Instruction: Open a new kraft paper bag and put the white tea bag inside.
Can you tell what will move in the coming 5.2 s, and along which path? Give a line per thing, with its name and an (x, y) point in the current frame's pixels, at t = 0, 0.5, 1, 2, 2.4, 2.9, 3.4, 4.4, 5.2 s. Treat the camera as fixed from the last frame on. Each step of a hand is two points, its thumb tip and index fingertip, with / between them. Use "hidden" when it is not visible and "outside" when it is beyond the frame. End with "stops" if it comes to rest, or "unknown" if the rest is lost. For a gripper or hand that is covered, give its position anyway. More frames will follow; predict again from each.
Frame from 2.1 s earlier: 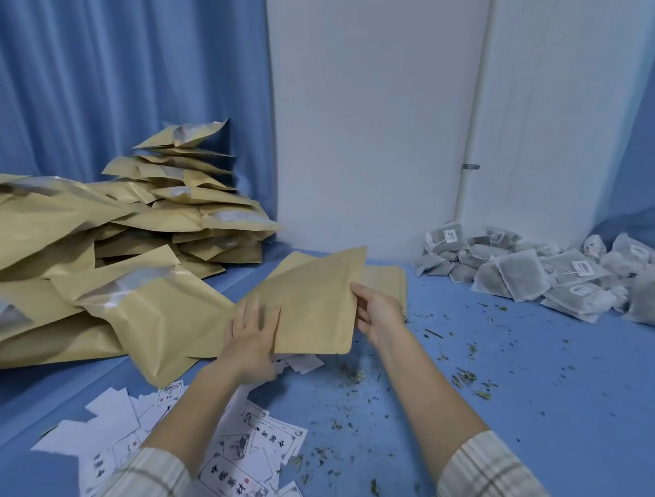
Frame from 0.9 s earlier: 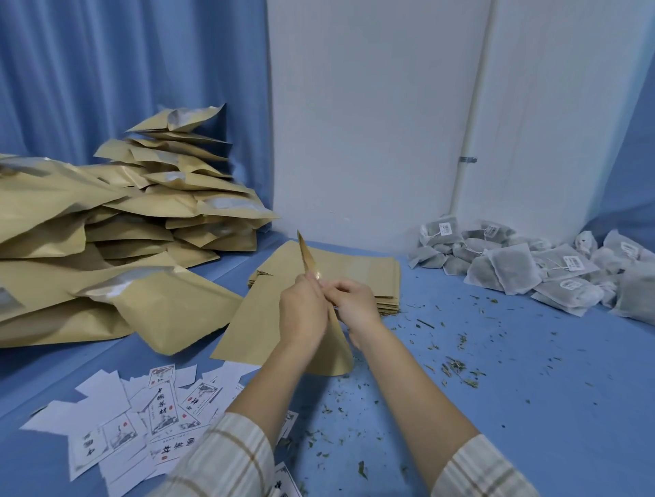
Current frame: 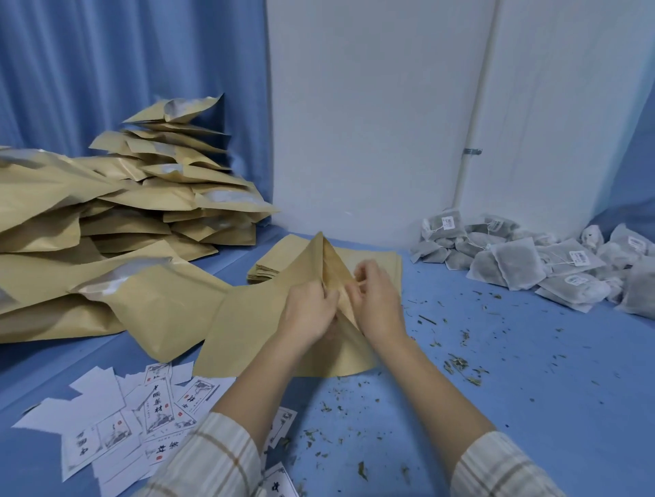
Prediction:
kraft paper bag with window: (276, 320) (326, 293) (363, 285) (389, 274) (389, 275) (395, 274) (389, 275) (422, 283) (451, 290)
white tea bag: (519, 263) (519, 263) (519, 263) (519, 263) (501, 254) (497, 259) hidden hidden hidden
white tea bag: (485, 266) (485, 266) (485, 266) (485, 266) (485, 266) (496, 261) (505, 256) hidden hidden
white tea bag: (574, 287) (574, 287) (574, 287) (574, 287) (574, 287) (574, 287) (574, 287) (575, 286) (565, 277)
left hand: (328, 289)/(331, 305) (398, 258)/(391, 267) (426, 312)/(454, 239) (452, 281)/(457, 243) (446, 277)/(451, 239) (456, 282)/(464, 247) (447, 278)/(452, 242) (493, 294)/(500, 256) (516, 291)/(526, 252)

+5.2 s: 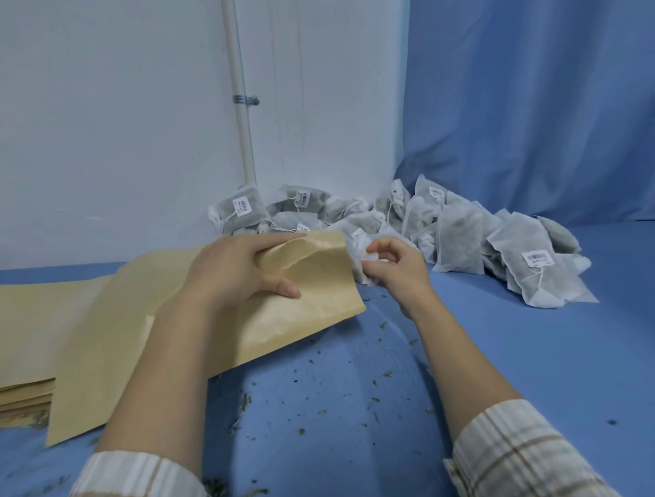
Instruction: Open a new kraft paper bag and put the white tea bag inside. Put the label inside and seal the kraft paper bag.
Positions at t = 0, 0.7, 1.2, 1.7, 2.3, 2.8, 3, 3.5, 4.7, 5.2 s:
kraft paper bag with window: (200, 328) (209, 329) (199, 323) (196, 323) (221, 333) (206, 333) (207, 336) (204, 354) (105, 368) hidden
white tea bag: (363, 225) (363, 225) (379, 249) (372, 252) hidden hidden hidden hidden hidden hidden
white tea bag: hidden hidden hidden (388, 276) (388, 276) (379, 251) (373, 265) hidden hidden hidden
left hand: (308, 294)/(310, 229) (322, 303)/(324, 238) (313, 299)/(309, 237) (306, 293)/(300, 231) (333, 297)/(333, 240) (314, 283)/(308, 230) (317, 287)/(311, 233) (353, 261)/(377, 241) (302, 265)/(332, 245) unknown
right hand: (359, 266)/(368, 254) (334, 269)/(326, 271) (365, 243)/(370, 246) (383, 244)/(399, 241) (366, 260)/(357, 265) (400, 253)/(401, 233) (398, 253)/(399, 248) (332, 290)/(329, 291) unknown

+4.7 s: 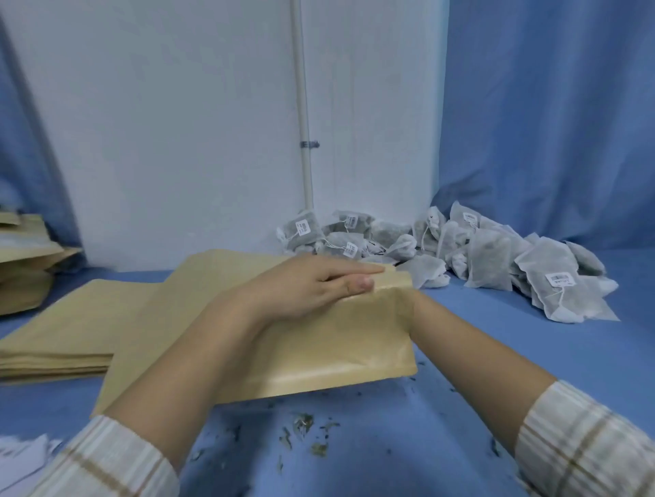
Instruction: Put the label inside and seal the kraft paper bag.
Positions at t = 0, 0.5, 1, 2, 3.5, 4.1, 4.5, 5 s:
kraft paper bag with window: (261, 330) outside outside outside outside outside outside outside
left hand: (371, 278)/(387, 266) outside/(18, 348) outside outside unknown

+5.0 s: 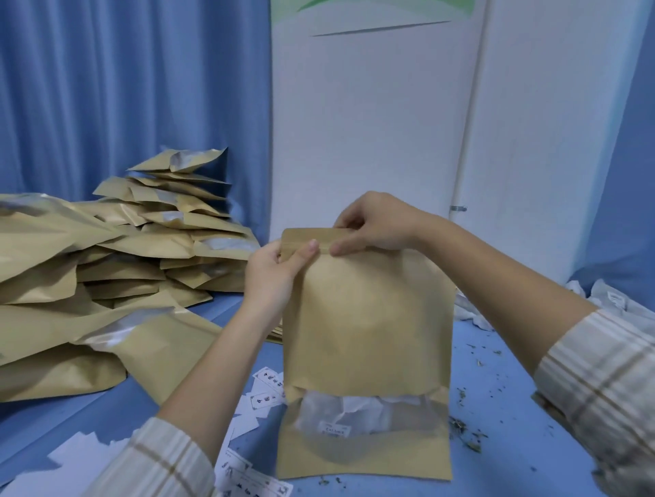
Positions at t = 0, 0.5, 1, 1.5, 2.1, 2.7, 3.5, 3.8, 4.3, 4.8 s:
kraft paper bag with window: (366, 354) (348, 349) (366, 345) (359, 345) (345, 338) (330, 329) (337, 332) (338, 330) (321, 324) (202, 277)
left hand: (314, 238)/(312, 252) (296, 234)/(295, 248) (301, 225)/(302, 230) (296, 231)/(294, 261) (278, 229)/(277, 259) (259, 229)/(267, 244) (308, 240)/(305, 241) (310, 299)/(303, 290) (300, 365)/(292, 355) (136, 302)/(182, 288)
right hand: (328, 250)/(330, 244) (313, 245)/(329, 248) (304, 246)/(326, 245) (324, 255)/(335, 248) (347, 246)/(364, 246) (373, 245)/(390, 242) (322, 241)/(334, 243) (337, 258)/(345, 204) (367, 327)/(361, 314) (258, 276)/(258, 271)

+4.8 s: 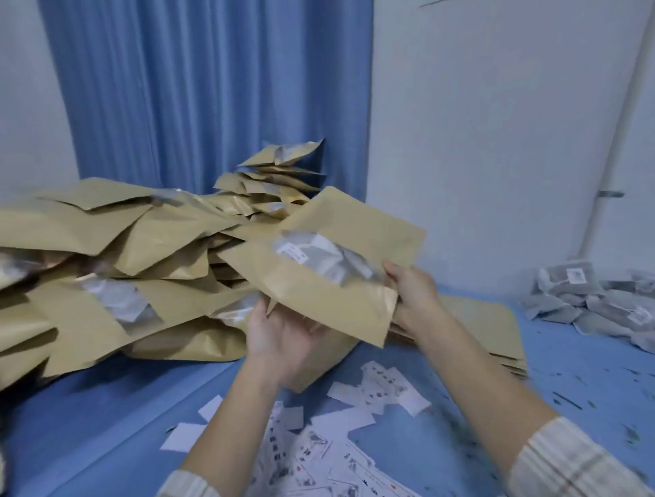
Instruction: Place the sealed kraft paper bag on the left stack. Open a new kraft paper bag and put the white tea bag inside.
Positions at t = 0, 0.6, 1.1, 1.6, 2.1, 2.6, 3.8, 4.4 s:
kraft paper bag with window: (327, 264) outside hidden hidden hidden hidden hidden hidden
kraft paper bag with window: (476, 326) (476, 326) (476, 326) (476, 326) (388, 272) (403, 303) (409, 389) (420, 390)
left hand: (267, 285)/(306, 274) (192, 245)/(215, 241) (380, 312)/(391, 305) (405, 333)/(405, 330) (397, 296)/(404, 296) (349, 329)/(394, 284) (450, 330)/(463, 357) (468, 354)/(474, 371)
right hand: (375, 267)/(372, 262) (182, 210)/(182, 233) (365, 288)/(367, 302) (413, 339)/(430, 321) (412, 326)/(404, 319) (478, 293)/(459, 296) (482, 327)/(485, 363) (485, 353)/(500, 387)

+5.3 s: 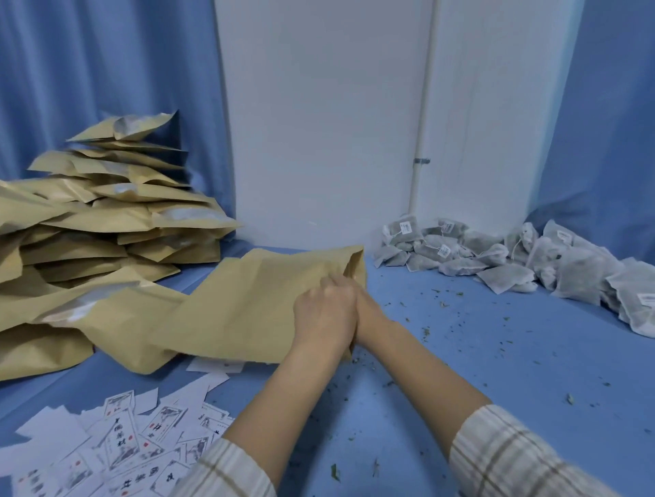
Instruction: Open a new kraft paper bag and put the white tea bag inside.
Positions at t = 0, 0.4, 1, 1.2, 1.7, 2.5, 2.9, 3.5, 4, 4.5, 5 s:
kraft paper bag with window: (281, 300) (295, 284) (361, 270) (374, 271) (360, 276) (389, 281) (383, 281) (372, 281) (400, 278) (377, 282) (375, 280)
white tea bag: (505, 277) (505, 277) (505, 277) (505, 277) (505, 274) (483, 281) hidden hidden hidden hidden hidden
white tea bag: (524, 287) (524, 287) (524, 287) (524, 287) (524, 287) (524, 287) (524, 287) (489, 265) hidden hidden hidden

